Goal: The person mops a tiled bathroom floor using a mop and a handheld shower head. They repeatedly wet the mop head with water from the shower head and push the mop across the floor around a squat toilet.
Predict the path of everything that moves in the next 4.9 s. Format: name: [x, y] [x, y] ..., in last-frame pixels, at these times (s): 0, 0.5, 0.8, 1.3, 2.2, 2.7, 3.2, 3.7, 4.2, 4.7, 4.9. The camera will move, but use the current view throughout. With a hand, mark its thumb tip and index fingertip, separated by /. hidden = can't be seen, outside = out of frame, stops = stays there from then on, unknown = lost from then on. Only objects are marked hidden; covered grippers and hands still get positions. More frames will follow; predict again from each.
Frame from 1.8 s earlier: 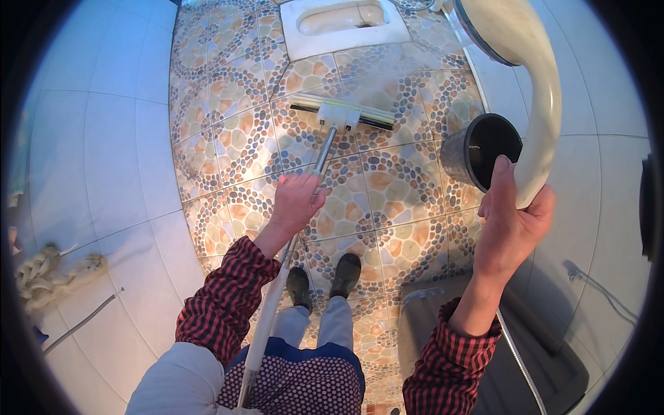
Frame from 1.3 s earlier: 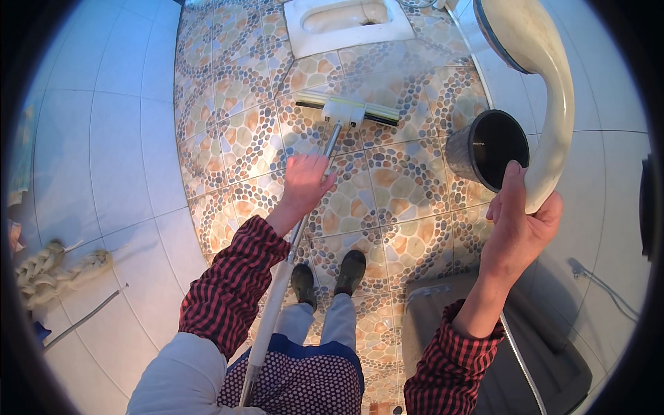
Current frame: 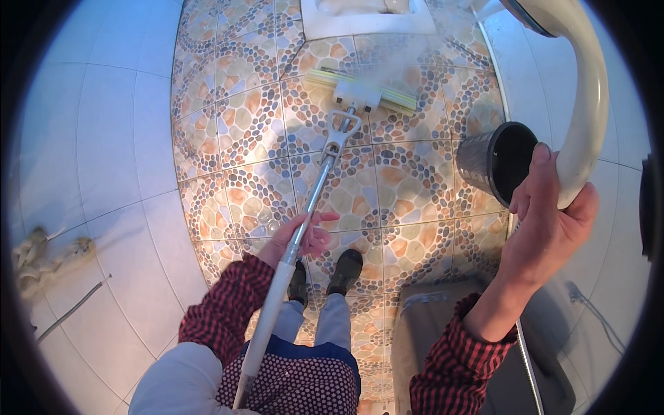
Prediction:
sponge mop with metal handle: [320, 185] [321, 147] [344, 189] [344, 195] [338, 208] [344, 206] [342, 207] [344, 208] [343, 205] stops
white handheld shower head: [589, 73] hidden hidden hidden [598, 130] [535, 214] [528, 202] [536, 185] [556, 124] [568, 67] [567, 64]
left hand: [309, 208]/[329, 214] [314, 205]/[303, 194] [322, 246]/[312, 233] [329, 250]/[320, 239] [342, 152]/[346, 147] [357, 143]/[363, 140] [344, 157]/[344, 167] [335, 183]/[338, 187] [316, 209]/[321, 225] [318, 207]/[324, 221] [319, 206]/[324, 219]
right hand: [547, 148]/[546, 171] [629, 178]/[622, 207] [624, 175]/[612, 208] [568, 130]/[568, 179] [548, 186]/[540, 209] [529, 199]/[518, 207] [517, 192]/[509, 196] [518, 176]/[512, 189] [516, 178]/[507, 192] [509, 164]/[505, 177] [516, 166]/[514, 180]

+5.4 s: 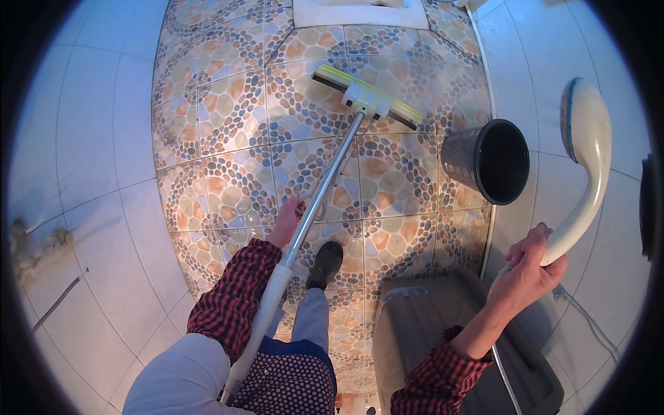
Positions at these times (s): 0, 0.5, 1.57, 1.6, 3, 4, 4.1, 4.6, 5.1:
sponge mop with metal handle: [322, 191] [320, 188] [327, 192] [327, 192] [339, 164] [291, 184] [270, 224] [281, 237] [306, 234]
white handheld shower head: [596, 166] [588, 179] [591, 94] [590, 93] [520, 203] hidden hidden [627, 158] [611, 170]
left hand: [297, 195]/[303, 207] [293, 194]/[305, 202] [300, 196]/[307, 205] [300, 196]/[306, 205] [344, 122]/[352, 128] [366, 74]/[340, 74] [390, 106]/[360, 90] [358, 171]/[338, 155] [378, 150]/[361, 137]
right hand: [542, 226]/[540, 235] [537, 236]/[533, 253] [510, 193]/[509, 207] [509, 193]/[508, 207] [498, 191]/[493, 200] [608, 202]/[602, 216] [616, 215]/[611, 227] [566, 224]/[559, 241] [544, 231]/[536, 244]

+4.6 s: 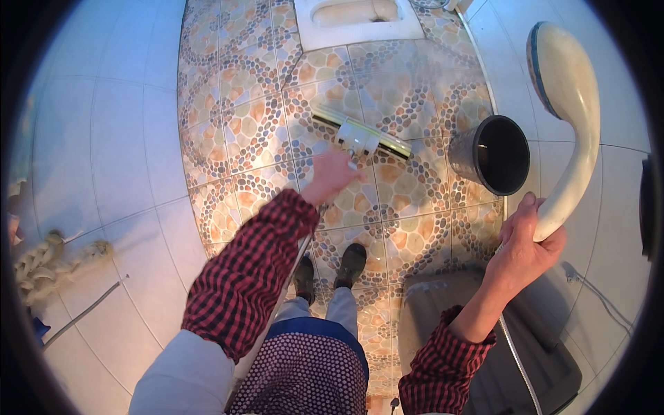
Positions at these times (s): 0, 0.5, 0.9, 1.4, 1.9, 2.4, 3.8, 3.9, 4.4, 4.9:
sponge mop with metal handle: [309, 237] [330, 234] [316, 260] [322, 235] [329, 214] [332, 206] [330, 216] [326, 220] [323, 224] [323, 224]
white handheld shower head: [584, 127] [567, 141] [565, 141] [552, 150] [502, 191] [537, 108] [539, 106] [528, 117] [494, 102] [544, 146]
left hand: [371, 176]/[353, 164] [386, 156]/[371, 147] [364, 205]/[351, 199] [371, 170]/[362, 157] [369, 156]/[368, 148] [335, 216]/[334, 208] [326, 252]/[318, 252] [323, 256]/[314, 255] stops
right hand: [531, 195]/[528, 210] [513, 204]/[510, 217] [512, 205]/[511, 223] [499, 208]/[498, 223] [483, 194]/[482, 201] [489, 166]/[485, 189] [499, 169]/[503, 190] [489, 178]/[494, 197] [454, 172]/[460, 195] [501, 199]/[502, 215]

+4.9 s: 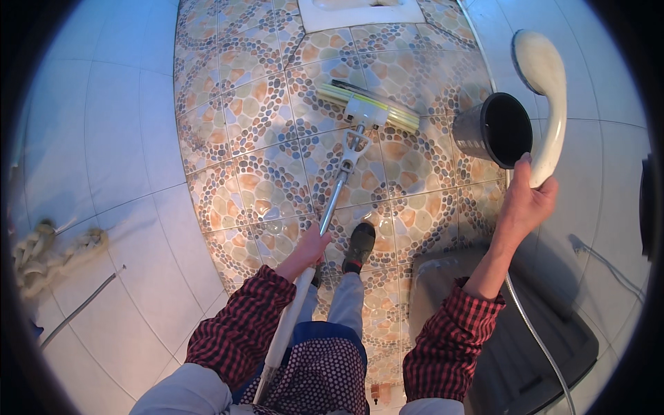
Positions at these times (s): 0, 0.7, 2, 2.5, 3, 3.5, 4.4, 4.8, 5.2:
sponge mop with metal handle: [334, 199] [336, 189] [355, 189] [364, 189] [364, 194] [359, 184] [356, 180] [353, 179] [362, 177]
white handheld shower head: [556, 104] [537, 87] [533, 67] [497, 151] [497, 120] [495, 89] [552, 90] [525, 51] [499, 27]
left hand: [332, 234]/[323, 235] [335, 229]/[334, 228] [332, 168]/[337, 175] [353, 124]/[376, 130] [346, 152]/[353, 156] [323, 198]/[333, 207] [322, 183]/[334, 195] [330, 172]/[349, 179] [341, 176]/[348, 180]
right hand: [523, 152]/[524, 169] [514, 145]/[516, 163] [509, 129]/[514, 147] [494, 124]/[496, 142] [452, 98]/[466, 114] [477, 102]/[479, 117] [523, 146]/[526, 166] [498, 108]/[496, 128] [479, 90]/[483, 110]

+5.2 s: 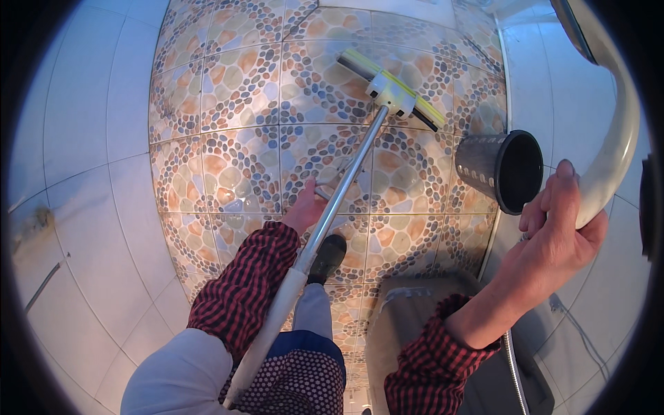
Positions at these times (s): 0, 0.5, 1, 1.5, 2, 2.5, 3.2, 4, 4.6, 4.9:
sponge mop with metal handle: [343, 187] [343, 182] [347, 171] [349, 173] [341, 173] [333, 176] [327, 178] [332, 198] [369, 212] [424, 209]
white handheld shower head: [625, 104] [581, 193] [577, 174] [573, 158] [568, 142] hidden [610, 134] hidden hidden hidden
left hand: [318, 181]/[326, 187] [346, 156]/[349, 160] [368, 114]/[376, 122] [349, 103]/[370, 115] [322, 147]/[337, 154] [292, 185]/[305, 198] [290, 187]/[306, 197] [252, 317]/[273, 328] [272, 323]/[282, 333] [287, 316]/[303, 338]
right hand: [567, 162]/[559, 189] [555, 181]/[543, 214] [536, 159]/[548, 188] [539, 138]/[553, 170] [548, 134]/[540, 135] [578, 146]/[573, 180] [566, 207]/[563, 232] [629, 238]/[620, 262] [628, 305]/[614, 315] unknown

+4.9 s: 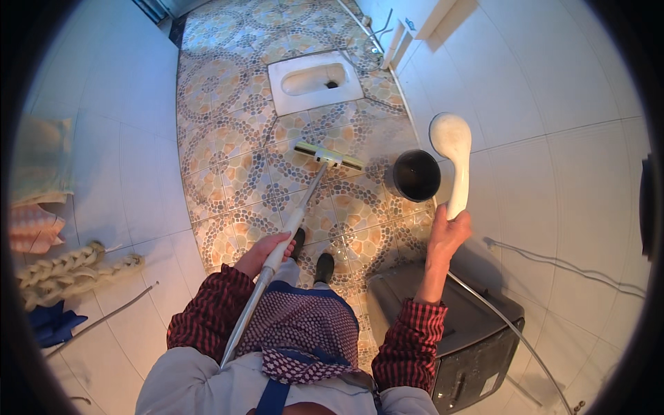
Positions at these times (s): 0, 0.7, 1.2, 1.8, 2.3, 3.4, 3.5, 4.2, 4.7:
sponge mop with metal handle: [305, 201] [269, 237] hidden hidden hidden [327, 209] [312, 204] [297, 231] [268, 214]
white handheld shower head: [459, 164] [381, 172] [381, 163] [380, 174] [484, 262] [494, 378] [492, 372] [502, 382] [502, 382]
left hand: [288, 234]/[294, 245] [350, 202]/[363, 185] [378, 164]/[382, 174] [381, 168]/[384, 171] [456, 213]/[461, 227] [313, 252]/[306, 241] [307, 250]/[301, 239] [266, 288]/[275, 283] [215, 284]/[236, 280]
right hand: [442, 204]/[449, 216] [364, 217]/[379, 212] [604, 350]/[605, 354] unknown

